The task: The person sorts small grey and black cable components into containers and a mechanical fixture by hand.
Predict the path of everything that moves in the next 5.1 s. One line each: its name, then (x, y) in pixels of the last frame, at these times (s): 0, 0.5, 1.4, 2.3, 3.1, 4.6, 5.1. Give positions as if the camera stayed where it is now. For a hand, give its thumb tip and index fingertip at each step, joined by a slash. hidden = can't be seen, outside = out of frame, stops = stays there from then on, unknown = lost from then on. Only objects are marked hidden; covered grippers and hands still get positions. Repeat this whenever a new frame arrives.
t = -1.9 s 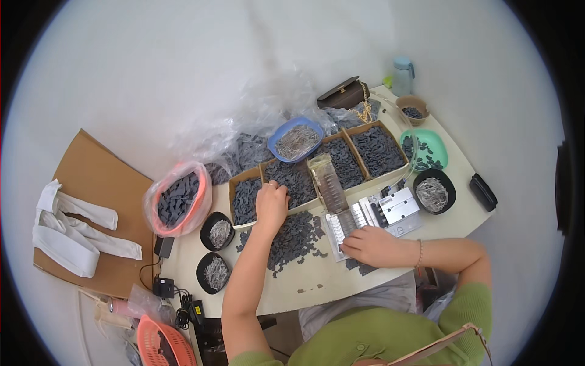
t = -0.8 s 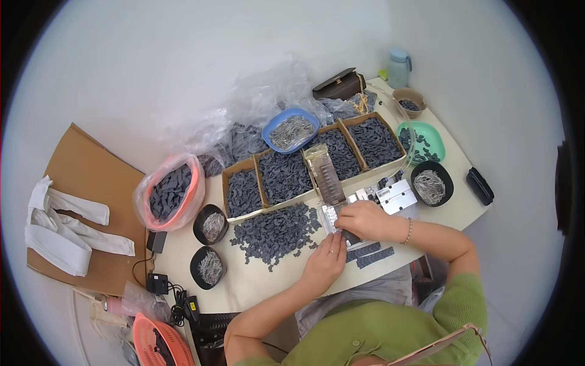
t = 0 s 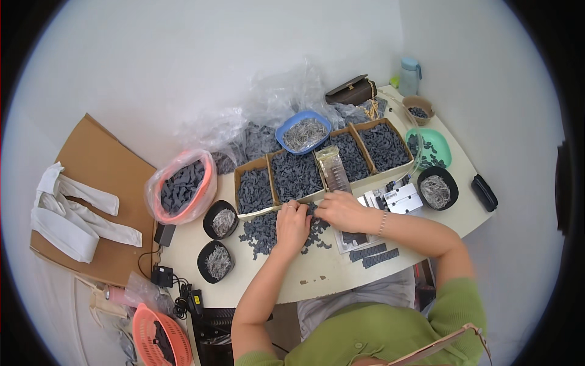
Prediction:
left hand: (307, 218)/(305, 209) (310, 229)/(311, 221) (344, 240)/(340, 230) (338, 236)/(342, 222) (340, 235)/(341, 225) (340, 218)/(338, 215) (251, 238)/(247, 235)
right hand: (326, 220)/(325, 219) (340, 220)/(339, 217) (319, 216)/(317, 213) (351, 215)/(350, 211) (350, 222)/(348, 218) (357, 206)/(354, 200) (356, 217)/(352, 212)

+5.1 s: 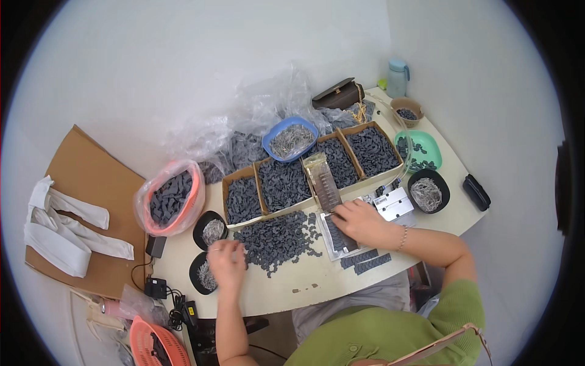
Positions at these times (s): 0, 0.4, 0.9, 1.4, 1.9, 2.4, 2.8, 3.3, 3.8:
left hand: (241, 248)/(237, 245) (207, 268)/(205, 267) (206, 268)/(203, 267) (203, 267)/(201, 266) (204, 267)/(201, 267) (283, 255)/(285, 251) (342, 248)/(347, 240) (216, 229)/(215, 228) (212, 233)/(209, 233)
right hand: (346, 223)/(343, 218) (420, 194)/(420, 189) (409, 200)/(410, 196) (358, 243)/(353, 238) (348, 232)/(335, 221) (353, 224)/(341, 217) (363, 239)/(353, 232) (351, 245)/(348, 228) (294, 153)/(295, 148)

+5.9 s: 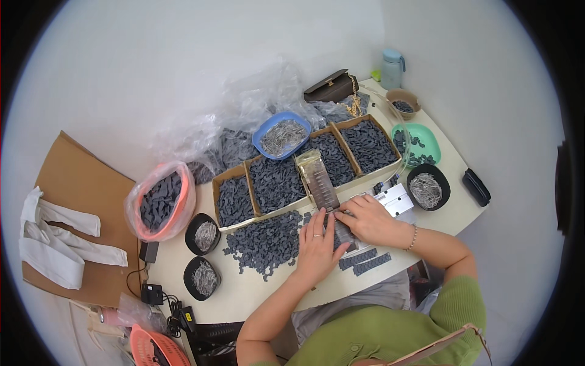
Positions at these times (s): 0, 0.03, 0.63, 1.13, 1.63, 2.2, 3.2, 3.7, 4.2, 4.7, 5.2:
hinged metal fixture lid: (318, 180) (318, 180) (318, 180) (319, 182) (337, 227) (338, 226) (318, 181) stops
grey linked strip: (332, 233) (332, 233) (332, 233) (332, 233) hidden hidden (193, 177) hidden hidden hidden hidden
left hand: (345, 246)/(330, 216) (346, 246)/(331, 216) (350, 262)/(342, 234) (332, 244)/(325, 223) (304, 234)/(301, 220) (309, 236)/(309, 227) (186, 181)/(184, 181) (248, 204)/(247, 198) (290, 226)/(294, 215) (337, 264)/(340, 248) (290, 194)/(290, 189)
right hand: (349, 225)/(339, 213) (349, 226)/(339, 214) (359, 240)/(348, 225) (328, 175)/(317, 154) (354, 264)/(345, 260) (355, 259)/(346, 256) (374, 148)/(370, 147) (367, 165)/(363, 163) (352, 214)/(345, 209) (346, 237)/(343, 232) (348, 253)/(341, 248)

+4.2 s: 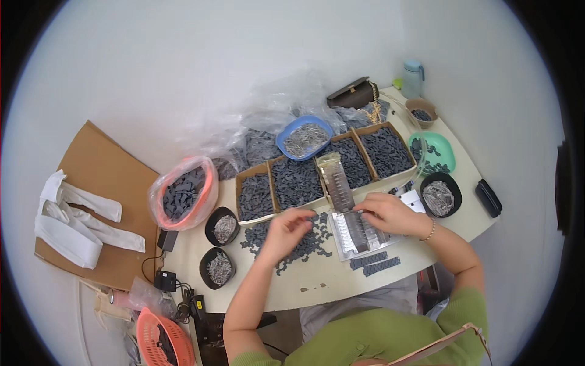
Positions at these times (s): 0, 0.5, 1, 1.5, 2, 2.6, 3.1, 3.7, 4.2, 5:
left hand: (308, 224)/(312, 214) (349, 265)/(354, 249) (310, 194)/(310, 189) (320, 206)/(321, 201) (344, 256)/(346, 247) (305, 227)/(304, 223) (340, 243)/(344, 235) (308, 240)/(311, 233) (305, 231)/(306, 225) (338, 230)/(340, 224)
right hand: (367, 216)/(361, 212) (360, 239)/(357, 234) (361, 254)/(355, 249) (364, 181)/(360, 182) (355, 230)/(349, 226) (323, 220)/(322, 217) (342, 215)/(339, 210) (358, 240)/(350, 232) (321, 235)/(314, 233) (414, 126)/(410, 112)

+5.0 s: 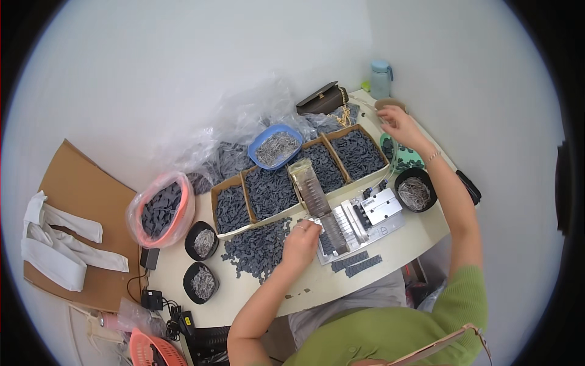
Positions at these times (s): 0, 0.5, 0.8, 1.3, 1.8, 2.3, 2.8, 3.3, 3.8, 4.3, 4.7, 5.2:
small grey link piece: hidden hidden hidden hidden (386, 148) (327, 221) (321, 219) hidden hidden hidden hidden hidden
left hand: (316, 235)/(318, 229) (314, 245)/(318, 232) (284, 232)/(287, 228) (305, 228)/(306, 223) (320, 243)/(325, 232) (289, 229)/(290, 223) (316, 232)/(318, 225) (308, 247)/(317, 230) (320, 226)/(317, 223) (321, 225)/(318, 222) (324, 240)/(321, 228) (205, 274)/(199, 268)
right hand: (384, 126)/(380, 113) (405, 156)/(403, 149) (404, 160)/(403, 154) (398, 156)/(397, 153) (391, 150)/(389, 146) (333, 226)/(325, 218) (331, 223)/(331, 219) (325, 221)/(325, 217) (329, 215)/(330, 211) (326, 219)/(326, 215) (327, 222)/(326, 218) (330, 227)/(324, 220)

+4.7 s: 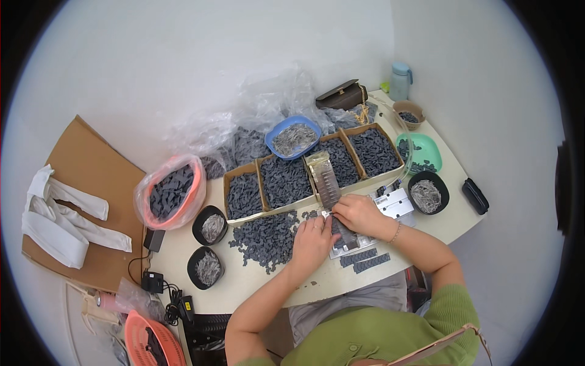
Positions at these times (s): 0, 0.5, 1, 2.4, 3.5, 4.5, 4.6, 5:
left hand: (334, 235)/(331, 222) (210, 260)/(205, 254) (205, 266)/(202, 266) (345, 252)/(347, 239) (226, 224)/(223, 218) (210, 229)/(207, 226) (207, 227)/(204, 225) (300, 233)/(297, 230)
right hand: (338, 217)/(337, 212) (340, 222)/(336, 215) (333, 219)/(331, 215) (437, 196)/(437, 195) (361, 247)/(351, 236) (304, 148)/(305, 145) (304, 147)/(303, 145) (301, 144)/(302, 139)

